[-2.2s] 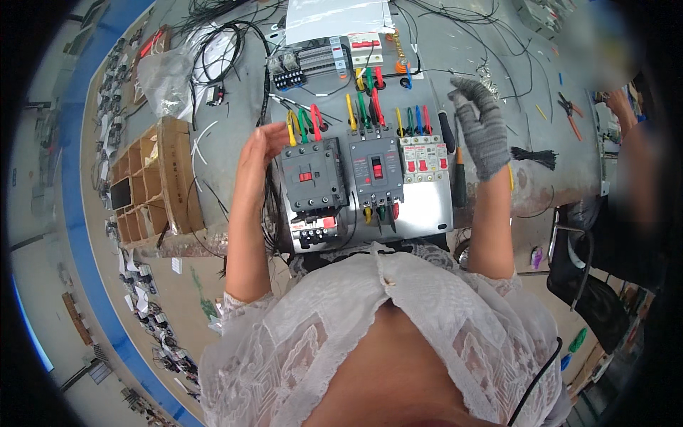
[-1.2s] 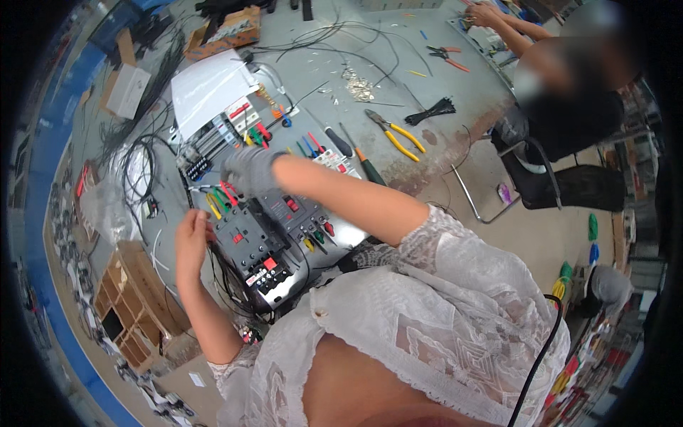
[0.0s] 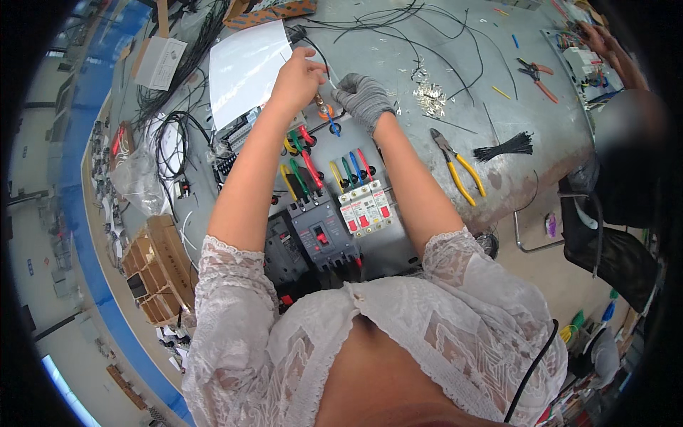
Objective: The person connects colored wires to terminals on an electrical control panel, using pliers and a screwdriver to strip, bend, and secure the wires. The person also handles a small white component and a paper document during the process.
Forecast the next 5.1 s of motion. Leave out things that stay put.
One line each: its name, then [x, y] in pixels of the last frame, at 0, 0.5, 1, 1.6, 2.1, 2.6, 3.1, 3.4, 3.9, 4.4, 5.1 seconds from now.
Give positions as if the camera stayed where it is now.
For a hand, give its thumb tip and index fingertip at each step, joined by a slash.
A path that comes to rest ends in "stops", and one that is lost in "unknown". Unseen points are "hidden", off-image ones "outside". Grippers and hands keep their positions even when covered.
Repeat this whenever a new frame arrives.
yellow-handled cutting pliers: [456, 163] [456, 163] [456, 163] [456, 163] [456, 163] [456, 163] [453, 162] [453, 157] [419, 72] [400, 56] [397, 58]
thin black wire: [322, 58] [327, 56] [309, 48] [302, 56] [299, 56] [309, 52] [317, 70] [308, 68] [321, 60] [328, 62] [328, 62]
left hand: [318, 72]/[317, 59] [333, 66]/[332, 63] [308, 38]/[312, 37] [296, 38]/[307, 39] [303, 45]/[307, 48] [314, 42]/[315, 45] [312, 42]/[314, 44] [320, 45]/[323, 47] [337, 60]/[346, 52] [344, 66]/[355, 56] [341, 68]/[356, 58]
right hand: [333, 94]/[341, 89] [331, 93]/[337, 90] [333, 94]/[337, 91] [336, 87]/[339, 86] [322, 85]/[329, 78] [325, 82]/[333, 75] [441, 169]/[450, 157] [456, 177]/[469, 156] [418, 84]/[429, 74] [408, 65]/[410, 49] [405, 70]/[399, 56]

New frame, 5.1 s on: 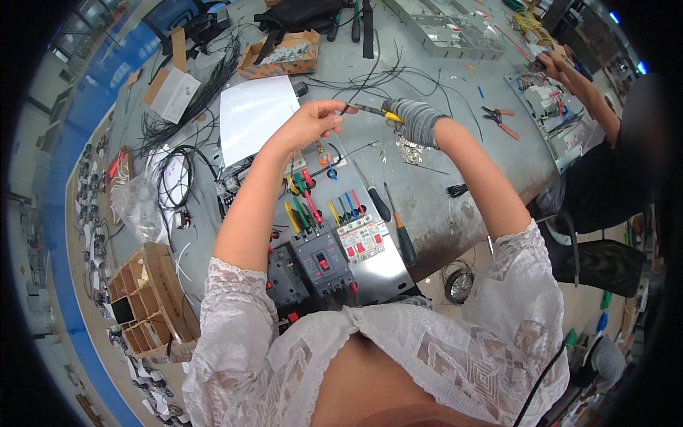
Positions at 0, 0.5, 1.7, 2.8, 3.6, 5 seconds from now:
yellow-handled cutting pliers: [385, 114] [398, 108] [402, 113] stops
thin black wire: [341, 113] [324, 125] [333, 160] [328, 147] stops
left hand: [343, 120]/[354, 113] [330, 101]/[337, 97] [304, 148]/[303, 138] [288, 122]/[281, 121] [314, 127]/[310, 131] [305, 130]/[301, 136]
right hand: [391, 124]/[387, 113] [388, 118]/[401, 111] [337, 137]/[334, 133] [329, 138]/[330, 133] [324, 142]/[325, 136] [338, 135]/[338, 130]

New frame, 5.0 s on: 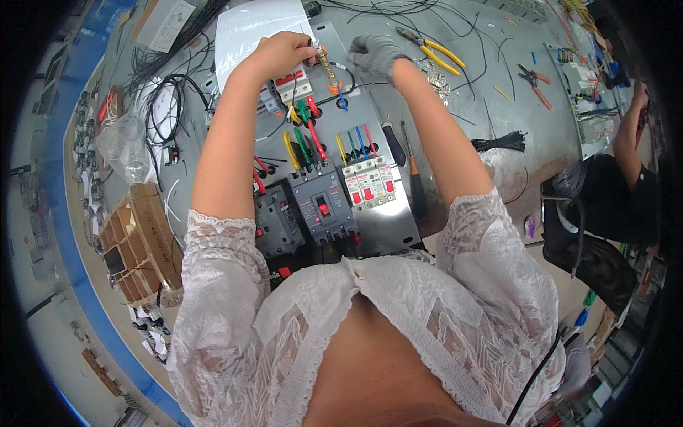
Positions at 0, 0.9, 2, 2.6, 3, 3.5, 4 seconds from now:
thin black wire: [341, 67] [337, 65] [336, 72] [332, 76] stops
left hand: [313, 52]/[307, 59] [310, 42]/[306, 43] [314, 50]/[314, 48] [311, 70]/[309, 66] [312, 72]/[309, 68] [310, 73]/[311, 70] [316, 71]/[317, 67]
right hand: [351, 61]/[352, 56] [340, 78]/[351, 66] [335, 74]/[339, 67] [330, 75]/[327, 69] stops

